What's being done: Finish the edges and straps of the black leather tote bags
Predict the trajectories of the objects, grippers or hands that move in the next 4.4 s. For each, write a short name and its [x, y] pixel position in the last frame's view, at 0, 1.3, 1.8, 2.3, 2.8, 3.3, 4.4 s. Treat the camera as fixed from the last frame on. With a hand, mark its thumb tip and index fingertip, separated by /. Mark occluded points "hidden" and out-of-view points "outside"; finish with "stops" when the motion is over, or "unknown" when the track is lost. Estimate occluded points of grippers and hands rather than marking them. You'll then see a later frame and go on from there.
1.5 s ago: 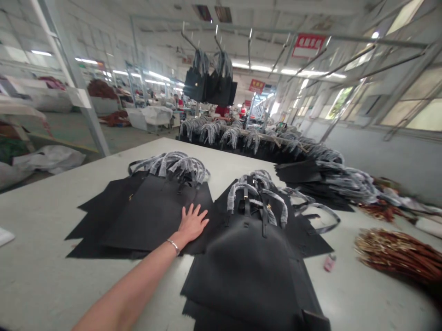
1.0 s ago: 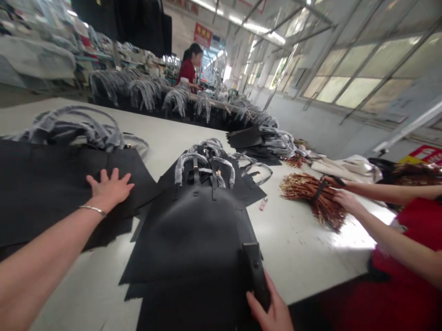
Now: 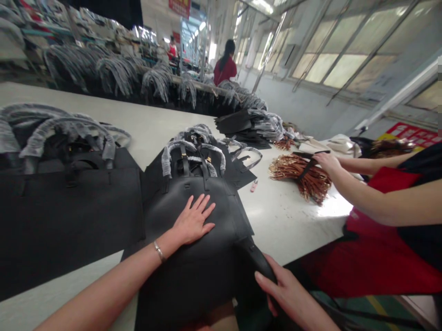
black leather tote bag with wrapped handles: [193, 230] [193, 256] [192, 252] [194, 257] [191, 259] [193, 252] [213, 253]
black handheld trimmer with hose: [259, 265] [270, 233] [270, 233] [266, 230] [231, 238] [234, 233] [234, 245]
left hand: [215, 225]/[216, 205] [244, 274]/[238, 251] [238, 254]/[239, 241] [243, 256]/[243, 240] [245, 280]/[246, 256] [232, 266]/[241, 255] [200, 207]/[196, 221]
right hand: [256, 273]/[253, 257] [258, 223]/[259, 226] [255, 220]/[256, 225] [257, 230]/[256, 222] [226, 245]/[220, 230] [236, 253]/[233, 223] [235, 258]/[236, 234]

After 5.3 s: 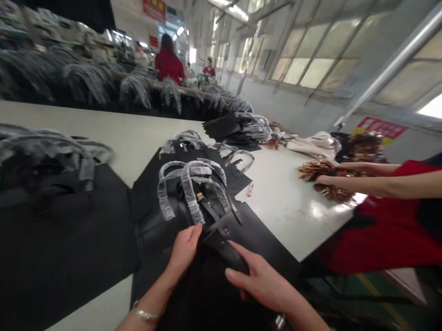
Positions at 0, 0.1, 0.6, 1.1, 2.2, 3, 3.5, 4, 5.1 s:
black leather tote bag with wrapped handles: [221, 280] [217, 277] [220, 279] [223, 277] [224, 280] [224, 271] [225, 273] [230, 280] [221, 261]
black handheld trimmer with hose: [231, 256] [229, 241] [236, 241] [237, 250] [227, 254] [200, 275] [213, 252] [208, 279] [219, 270]
left hand: [201, 224]/[202, 238] [200, 222]/[200, 239] [198, 222]/[196, 239] [195, 221]/[194, 238] [197, 221]/[196, 237] [181, 268]/[181, 259] [179, 267]/[184, 255] [183, 267]/[188, 260] [175, 254]/[172, 258]
right hand: [227, 267]/[221, 239] [228, 256]/[227, 230] [229, 258]/[230, 231] [233, 263]/[234, 238] [223, 265]/[225, 240] [200, 303]/[194, 257] [204, 274]/[208, 237] [206, 304]/[201, 256] [224, 306]/[223, 254]

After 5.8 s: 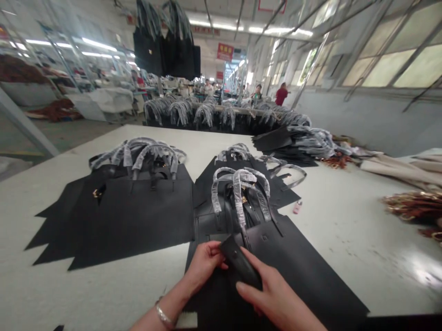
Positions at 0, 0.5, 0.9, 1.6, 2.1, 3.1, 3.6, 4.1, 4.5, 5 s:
black leather tote bag with wrapped handles: [276, 276] [272, 273] [276, 274] [272, 285] [255, 278] [258, 278] [176, 229] [226, 271] [250, 291] [251, 288]
black handheld trimmer with hose: [242, 265] [250, 256] [258, 256] [279, 270] [308, 263] [320, 262] [347, 294] outside [335, 327] [318, 298]
left hand: [231, 254]/[231, 250] [230, 251]/[230, 241] [232, 252]/[233, 244] [240, 236]/[241, 241] [225, 239]/[227, 240] [228, 234]/[228, 235] [163, 163]/[200, 164] unknown
right hand: [243, 283]/[239, 246] [246, 273]/[247, 241] [250, 270]/[250, 239] [280, 287]/[279, 251] [290, 252]/[287, 247] [309, 255]/[309, 247] unknown

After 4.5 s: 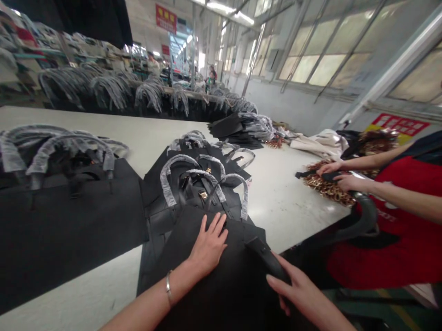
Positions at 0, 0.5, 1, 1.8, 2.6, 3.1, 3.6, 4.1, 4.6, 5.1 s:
black leather tote bag with wrapped handles: [211, 267] [211, 264] [217, 259] [212, 258] [209, 260] [212, 261] [212, 260] [212, 271] [214, 278] [216, 279]
black handheld trimmer with hose: [271, 265] [260, 250] [263, 248] [240, 233] [219, 235] [223, 244] [220, 262] [240, 253] [242, 247] [239, 261]
left hand: [225, 243]/[229, 233] [226, 244]/[224, 225] [224, 227]/[226, 217] [226, 213]/[221, 215] [224, 213]/[221, 215] [224, 213]/[220, 215] [209, 217]/[216, 207] [211, 243]/[216, 242] [214, 253]/[216, 239] [215, 251]/[219, 245]
right hand: [266, 273]/[266, 252] [252, 245]/[251, 233] [257, 255]/[261, 236] [235, 239]/[229, 227] [213, 243]/[208, 226] [220, 255]/[213, 236] [225, 283]/[210, 250] [238, 271]/[239, 241] [237, 262]/[240, 238] [236, 274]/[237, 246]

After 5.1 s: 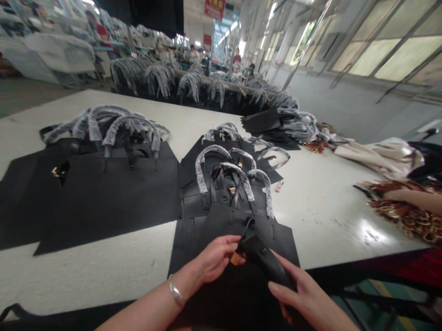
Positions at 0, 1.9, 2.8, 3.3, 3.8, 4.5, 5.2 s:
black leather tote bag with wrapped handles: [242, 271] [249, 250] [255, 254] [257, 264] [253, 258] stops
black handheld trimmer with hose: [268, 262] hidden [215, 260] [217, 270] [218, 266] stops
small pink thread snips: [279, 187] [279, 187] [284, 198] [295, 222] [283, 239] [271, 249] [271, 249]
left hand: [244, 245]/[246, 240] [265, 238]/[263, 241] [263, 236]/[262, 239] [264, 236]/[272, 240] [274, 248]/[268, 242] [271, 241]/[272, 241] [271, 240]/[272, 240]
right hand: [266, 274]/[265, 247] [229, 257]/[230, 245] [281, 201]/[285, 199] [294, 223]/[293, 228] [288, 245]/[281, 236] [276, 258]/[273, 244] [274, 255]/[270, 242]

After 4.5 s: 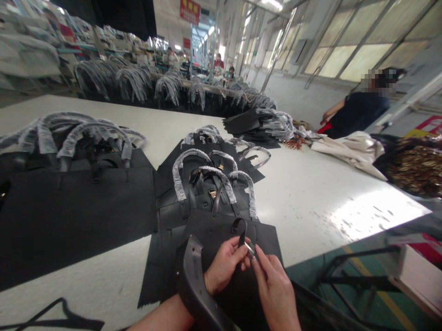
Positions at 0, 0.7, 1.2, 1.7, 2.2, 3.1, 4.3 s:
small pink thread snips: [252, 253] [252, 253] [259, 241] [253, 252] [251, 251] [250, 250] [303, 227]
right hand: [256, 262]/[254, 247] [253, 259]/[251, 245] [259, 243]/[260, 232] [254, 257]/[250, 246] [251, 256]/[249, 245] [249, 255]/[249, 243] [302, 228]/[303, 226]

